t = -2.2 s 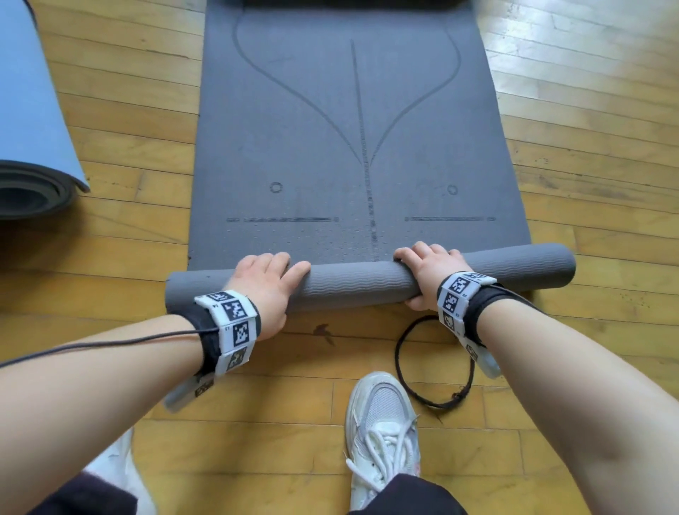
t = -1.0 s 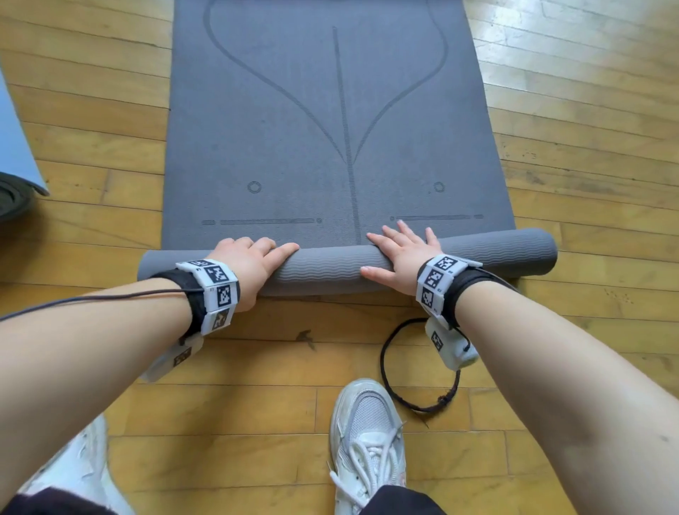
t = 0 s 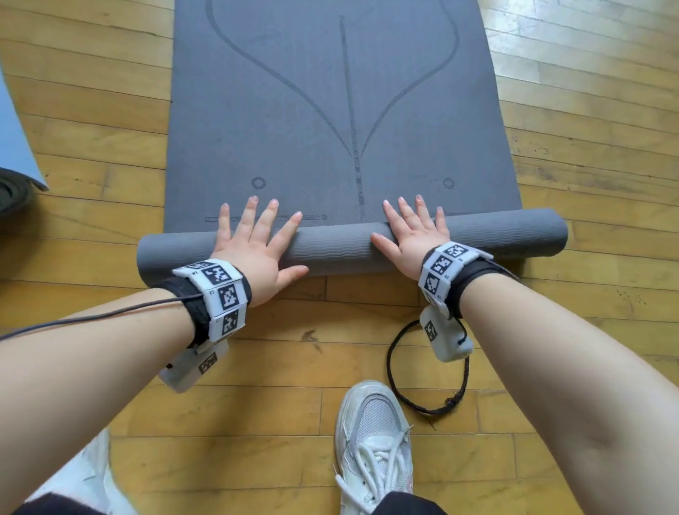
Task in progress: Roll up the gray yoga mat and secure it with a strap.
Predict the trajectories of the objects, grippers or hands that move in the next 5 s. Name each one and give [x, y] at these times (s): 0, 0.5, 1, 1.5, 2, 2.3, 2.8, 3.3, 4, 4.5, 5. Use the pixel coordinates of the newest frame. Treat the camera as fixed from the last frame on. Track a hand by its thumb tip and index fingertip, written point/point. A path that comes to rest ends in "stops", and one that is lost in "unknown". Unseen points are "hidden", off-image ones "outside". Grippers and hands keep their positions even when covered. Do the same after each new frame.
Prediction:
gray yoga mat: [345, 157] [338, 144] [340, 141] [339, 133] [356, 153] [353, 154] [353, 153] [354, 145] [350, 129] [348, 127] [348, 119]
left hand: [307, 260]/[296, 209] [301, 262]/[289, 197] [276, 273]/[267, 200] [236, 243]/[272, 187] [269, 288]/[311, 229] [272, 287]/[309, 221] [299, 304]/[302, 220] [295, 276]/[290, 203] [255, 245]/[290, 187] [262, 241]/[293, 173] [280, 256]/[282, 172]
right hand: [373, 235]/[385, 202] [370, 243]/[388, 199] [365, 221]/[386, 182] [383, 240]/[383, 184] [404, 272]/[416, 207] [398, 273]/[409, 211] [396, 268]/[401, 189] [379, 258]/[388, 183] [373, 248]/[378, 174] [364, 234]/[374, 171] [361, 222]/[371, 151]

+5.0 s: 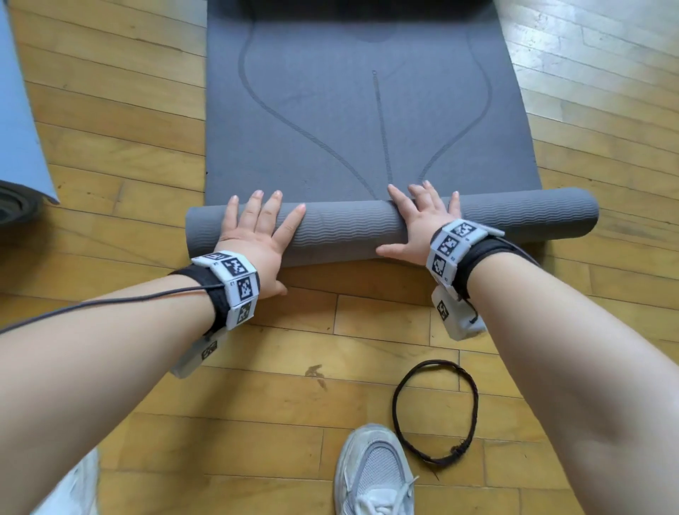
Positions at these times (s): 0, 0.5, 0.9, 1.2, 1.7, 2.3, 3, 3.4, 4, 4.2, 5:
gray yoga mat: [371, 151] [374, 150] [382, 189] [381, 190] [379, 186] [378, 180] [374, 169] [375, 165] [376, 154] [374, 150] [381, 150]
left hand: [290, 285]/[299, 199] [279, 260]/[303, 198] [292, 342]/[327, 274] [289, 349]/[321, 271] [292, 343]/[310, 263] [277, 310]/[315, 244] [294, 316]/[298, 227] [305, 309]/[301, 227] [292, 301]/[302, 213] [277, 285]/[301, 205] [268, 273]/[306, 201]
right hand: [376, 255]/[391, 183] [400, 251]/[392, 194] [422, 325]/[407, 263] [388, 328]/[402, 259] [378, 300]/[393, 239] [394, 310]/[389, 240] [391, 274]/[402, 205] [390, 253]/[403, 213] [371, 275]/[382, 200] [387, 274]/[381, 193] [360, 260]/[377, 201]

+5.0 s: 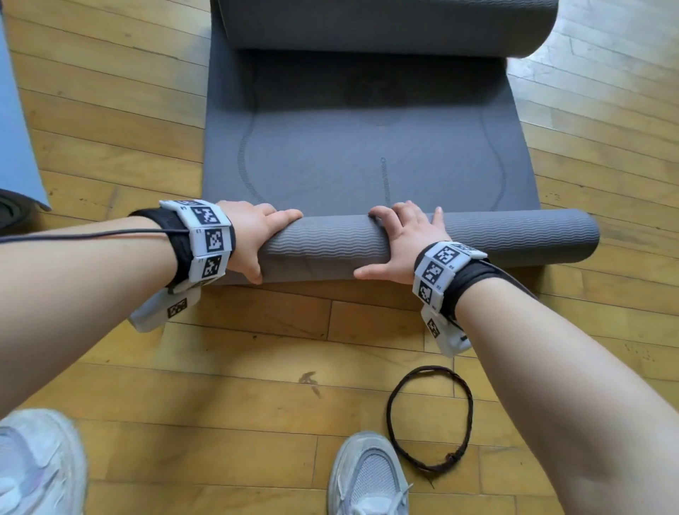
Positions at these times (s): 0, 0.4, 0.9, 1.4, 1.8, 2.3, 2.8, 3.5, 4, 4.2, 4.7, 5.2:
gray yoga mat: [373, 157] [374, 155] [369, 139] [369, 138] [382, 171] [383, 173] [385, 174] [383, 169] [380, 181] [380, 184] [379, 172] [381, 169]
left hand: [261, 279]/[300, 207] [280, 278]/[275, 209] [276, 267]/[273, 183] [263, 247]/[276, 175] [311, 325]/[325, 253] [308, 322]/[315, 259] [324, 311]/[337, 234] [312, 301]/[330, 222] [277, 319]/[311, 240] [279, 320]/[309, 234] [325, 294]/[315, 223] [334, 293]/[325, 224]
right hand: [353, 266]/[370, 207] [349, 227]/[371, 196] [346, 252]/[362, 184] [368, 252]/[364, 172] [419, 304]/[407, 235] [417, 300]/[404, 234] [417, 293]/[400, 234] [433, 281]/[417, 206] [415, 304]/[401, 238] [412, 301]/[395, 235] [410, 281]/[411, 209] [402, 240]/[418, 202]

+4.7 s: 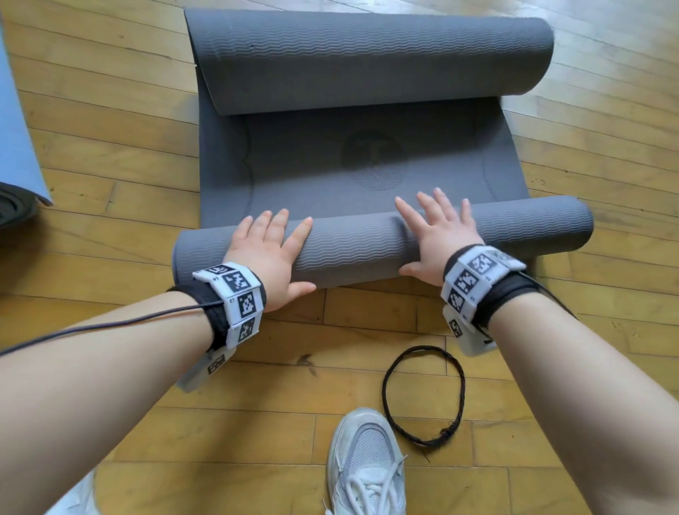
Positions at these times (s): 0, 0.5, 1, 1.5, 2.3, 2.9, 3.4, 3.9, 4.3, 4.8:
gray yoga mat: [367, 159] [369, 156] [367, 150] [368, 146] [347, 203] [348, 193] [349, 186] [347, 177] [349, 172] [351, 184]
left hand: [319, 278]/[308, 211] [328, 276]/[318, 211] [312, 267]/[313, 187] [291, 253]/[311, 183] [264, 314]/[282, 237] [288, 264]/[275, 207] [285, 282]/[271, 212] [284, 268]/[271, 196] [260, 264]/[269, 182] [251, 280]/[274, 196]
right hand: [401, 264]/[399, 195] [391, 224]/[407, 189] [403, 225]/[425, 186] [412, 255]/[409, 172] [376, 305]/[365, 234] [364, 269]/[376, 219] [366, 239]/[382, 194] [366, 264]/[388, 187] [376, 264]/[387, 178] [398, 268]/[382, 197]

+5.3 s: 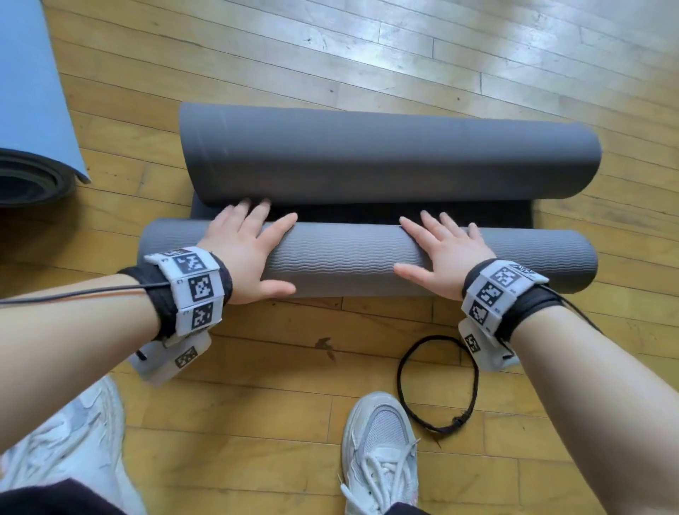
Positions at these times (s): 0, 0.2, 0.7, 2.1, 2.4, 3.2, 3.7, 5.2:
gray yoga mat: [377, 210] [375, 200] [376, 188] [374, 143] [376, 133] [376, 200] [370, 202] [368, 151]
left hand: [296, 281]/[293, 206] [304, 250]/[287, 190] [303, 208]/[281, 171] [321, 195]/[297, 143] [323, 175]/[292, 113] [290, 291]/[299, 206] [302, 240]/[287, 191] [292, 154]/[271, 117]
right hand: [394, 260]/[402, 213] [397, 223]/[405, 198] [393, 199]/[404, 171] [374, 151]/[387, 133] [368, 179]/[383, 133] [385, 283]/[376, 207] [377, 223]/[393, 193] [368, 158]/[382, 137]

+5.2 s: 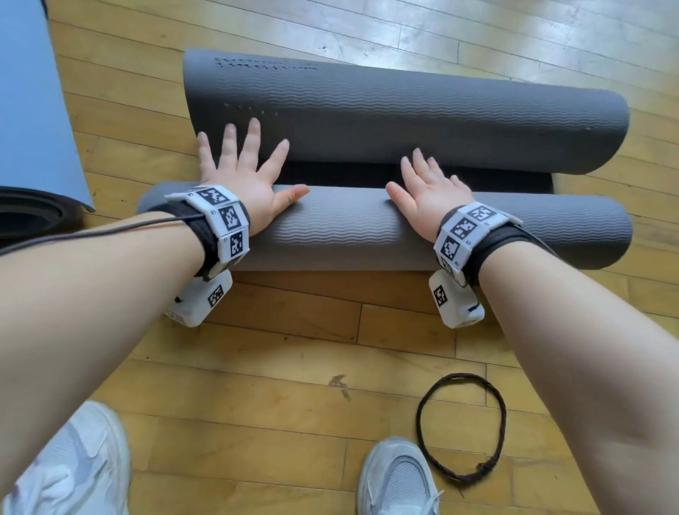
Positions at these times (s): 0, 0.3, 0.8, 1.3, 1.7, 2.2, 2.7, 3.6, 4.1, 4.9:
gray yoga mat: [388, 176] [390, 169] [391, 156] [392, 149] [390, 174] [392, 255] [389, 224] [382, 189] [386, 171] [384, 153]
left hand: [306, 183]/[284, 140] [305, 211]/[285, 160] [309, 164]/[283, 114] [283, 229]/[296, 132] [281, 262]/[293, 172] [284, 329]/[284, 240] [294, 233]/[277, 176] [299, 200]/[276, 152] [298, 166]/[273, 133] [291, 161]/[279, 128]
right hand: [389, 184]/[403, 158] [387, 169]/[402, 145] [390, 158]/[403, 135] [381, 182]/[401, 129] [412, 251]/[397, 164] [378, 308]/[391, 243] [384, 226]/[401, 190] [387, 181]/[408, 149] [388, 161]/[410, 128] [383, 143]/[401, 102]

